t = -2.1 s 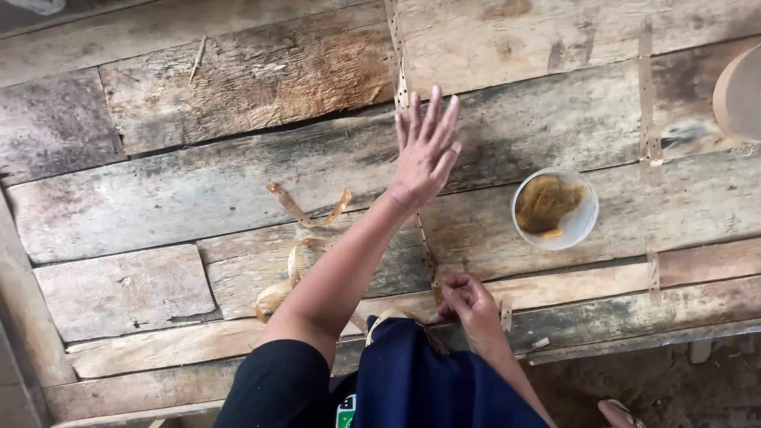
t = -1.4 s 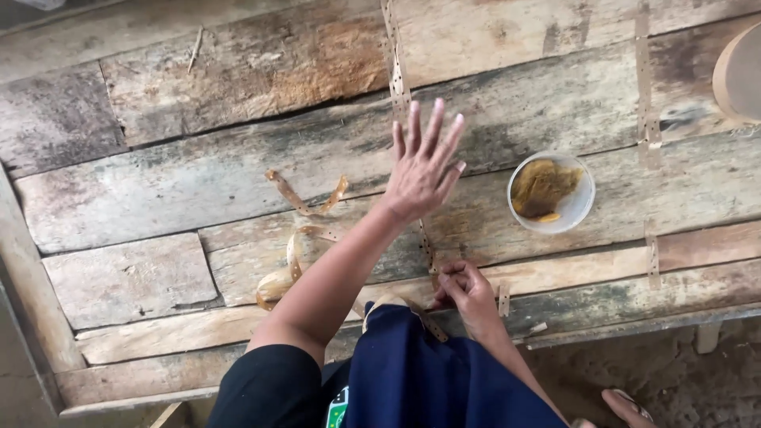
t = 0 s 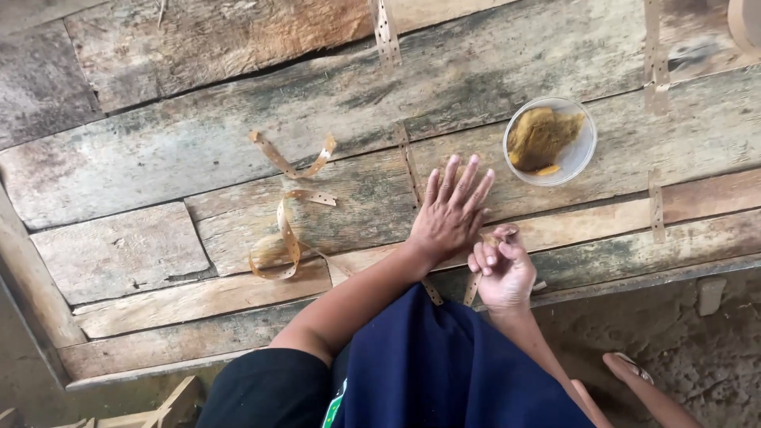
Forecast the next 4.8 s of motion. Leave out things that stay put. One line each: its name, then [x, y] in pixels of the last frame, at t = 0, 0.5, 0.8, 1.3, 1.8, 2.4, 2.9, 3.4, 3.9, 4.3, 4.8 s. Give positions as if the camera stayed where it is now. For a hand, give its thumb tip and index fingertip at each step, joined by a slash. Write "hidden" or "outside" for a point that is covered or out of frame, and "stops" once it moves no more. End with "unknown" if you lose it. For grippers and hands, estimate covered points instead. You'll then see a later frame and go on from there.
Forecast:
clear plastic tub with yellow sponge: [549, 141] [549, 141] [549, 141] [559, 138] [471, 216] stops
long curled perforated paper tape strip: [287, 241] [280, 246] [291, 243] [306, 230] [303, 226] [295, 266] [307, 242] [303, 249] [309, 251] [306, 265] [315, 245]
left hand: [488, 210]/[491, 173] [482, 215]/[488, 180] [443, 195]/[463, 166] [429, 307]/[435, 291] [385, 268]/[388, 254] [489, 266]/[486, 268] [479, 214]/[480, 224] [475, 217]/[466, 180] [461, 264]/[455, 223] [423, 293]/[424, 263] [446, 300]/[424, 256]
right hand: [504, 245]/[502, 232] [491, 254]/[492, 239] [516, 247]/[524, 229] [579, 147]/[599, 147] [546, 211]/[556, 204] [582, 217]/[572, 189] [594, 150]/[564, 99] [478, 190]/[562, 129] [470, 187]/[559, 108] [489, 178]/[536, 151] [454, 210]/[450, 207]

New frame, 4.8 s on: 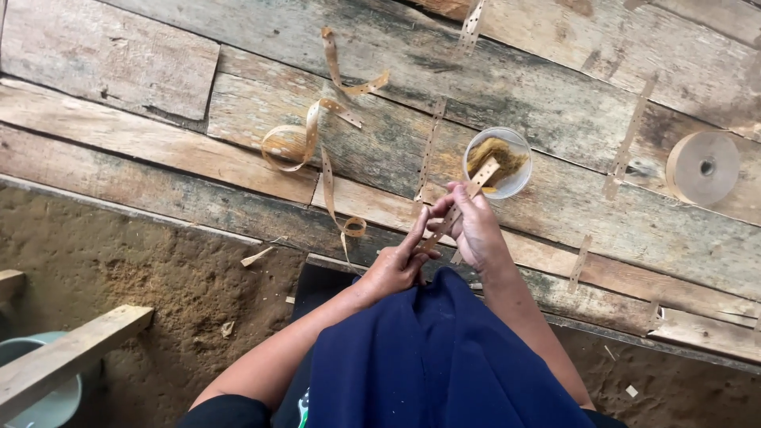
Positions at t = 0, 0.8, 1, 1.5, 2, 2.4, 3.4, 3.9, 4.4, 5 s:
left hand: [425, 259]/[426, 210] [407, 234]/[410, 220] [404, 236]/[409, 222] [401, 233]/[412, 200] [416, 221]/[417, 194] [417, 221]/[418, 195] [420, 221]/[423, 195] [417, 222]/[424, 195] [419, 227]/[425, 204] [399, 199]/[398, 187]
right hand: [462, 182]/[454, 185] [428, 198]/[433, 207] [431, 194]/[442, 202] [426, 197]/[432, 203] [429, 199]/[437, 205] [429, 201]/[447, 208] [432, 196]/[435, 206] [447, 191]/[445, 202] [429, 200]/[448, 206] [437, 206]/[449, 205]

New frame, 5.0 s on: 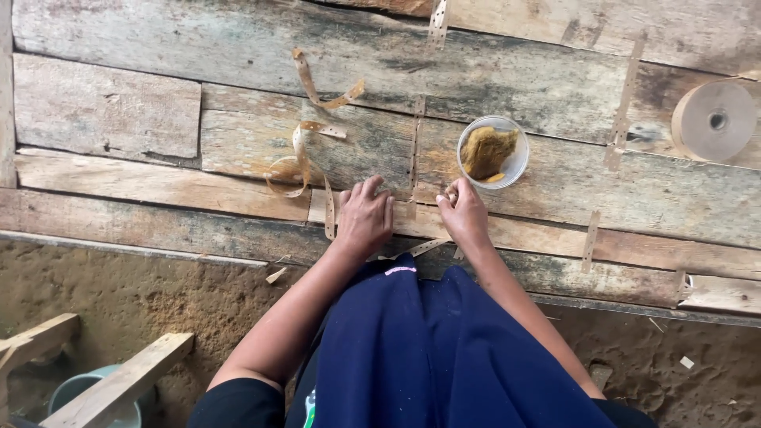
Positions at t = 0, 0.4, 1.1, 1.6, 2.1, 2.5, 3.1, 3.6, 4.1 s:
clear plastic tub with yellow sponge: [492, 152] [492, 152] [492, 152] [429, 153] [365, 138] [373, 152] stops
long curled perforated paper tape strip: [312, 170] [309, 175] [309, 176] [297, 182] [218, 187] [257, 198] [239, 73] [174, 115] [174, 115]
short perforated paper tape strip: [319, 102] [319, 102] [319, 102] [319, 102] [319, 102] [319, 102] [307, 103] [310, 124] [371, 133]
left hand: [394, 199]/[392, 187] [438, 158]/[433, 124] [430, 164]/[437, 133] [200, 154]/[177, 123] [333, 191]/[341, 146] [270, 158]/[288, 163] [204, 84]/[172, 29] [295, 140]/[303, 134] [343, 150]/[343, 140]
right hand: [435, 201]/[447, 198] [449, 213]/[452, 200] [517, 194]/[496, 212] [440, 184]/[440, 191] [346, 166]/[348, 154] [346, 117]/[346, 80] [327, 120]/[327, 115] [325, 117]/[325, 110] [376, 137]/[393, 97]

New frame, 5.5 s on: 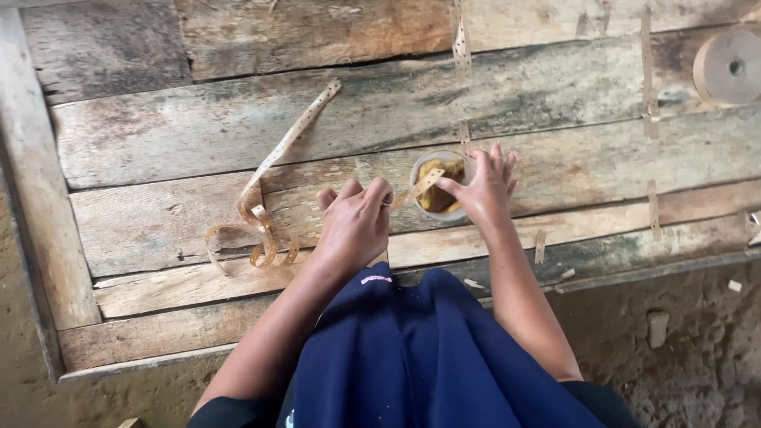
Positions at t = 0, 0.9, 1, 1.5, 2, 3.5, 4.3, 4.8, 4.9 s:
short perforated paper tape strip: [416, 188] [460, 182] [457, 182] [463, 188] [509, 179] [402, 261] stops
left hand: [385, 212]/[387, 202] [443, 218]/[456, 182] [439, 221]/[452, 179] [435, 220]/[450, 180] [439, 221]/[455, 178] [396, 216]/[392, 210] stops
right hand: [436, 181]/[470, 155] [467, 184]/[464, 190] [468, 185]/[464, 191] [474, 190]/[473, 197] [516, 199]/[523, 209] [402, 267]/[398, 267] [399, 271]/[395, 274] stops

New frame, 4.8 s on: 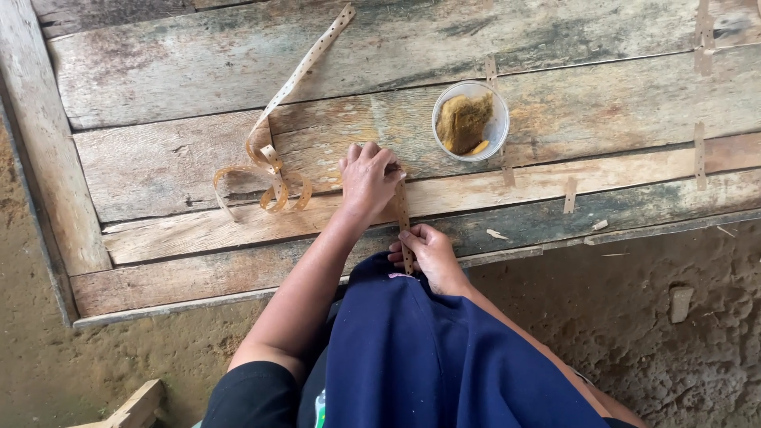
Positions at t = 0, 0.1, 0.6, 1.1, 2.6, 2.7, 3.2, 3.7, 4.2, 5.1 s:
left hand: [400, 176]/[393, 167] [403, 176]/[393, 166] [401, 174]/[393, 165] [395, 160]/[393, 151] [411, 221]/[405, 172] [412, 222]/[406, 173] [413, 226]/[408, 174] [413, 242]/[408, 173] [416, 240]/[412, 172] [424, 226]/[407, 163]
right hand: [404, 233]/[401, 237] [405, 233]/[403, 237] [404, 235]/[402, 239] [404, 235]/[401, 242] [406, 231]/[403, 244] [405, 231]/[404, 244] [407, 238]/[409, 250] [406, 246]/[410, 255] [413, 245]/[413, 255] [476, 148]/[494, 124]

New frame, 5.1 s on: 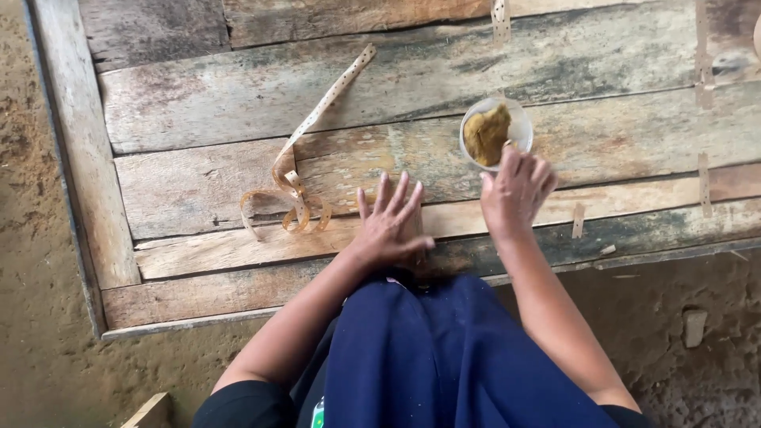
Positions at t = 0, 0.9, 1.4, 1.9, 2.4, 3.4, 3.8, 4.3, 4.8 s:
left hand: [436, 245]/[421, 184] [388, 226]/[381, 194] [378, 224]/[374, 192] [368, 221]/[372, 185] [366, 218]/[372, 179] [387, 192]/[388, 177] [377, 174]/[372, 176] [372, 163]/[369, 163] [359, 96]/[322, 57]
right hand: [486, 173]/[504, 151] [370, 143]/[381, 123] [381, 176]/[378, 159] [405, 170]/[400, 153] [369, 168]/[364, 147] [391, 194]/[396, 173] [371, 186]/[383, 141] [377, 170]/[378, 167] [376, 106]/[380, 110]

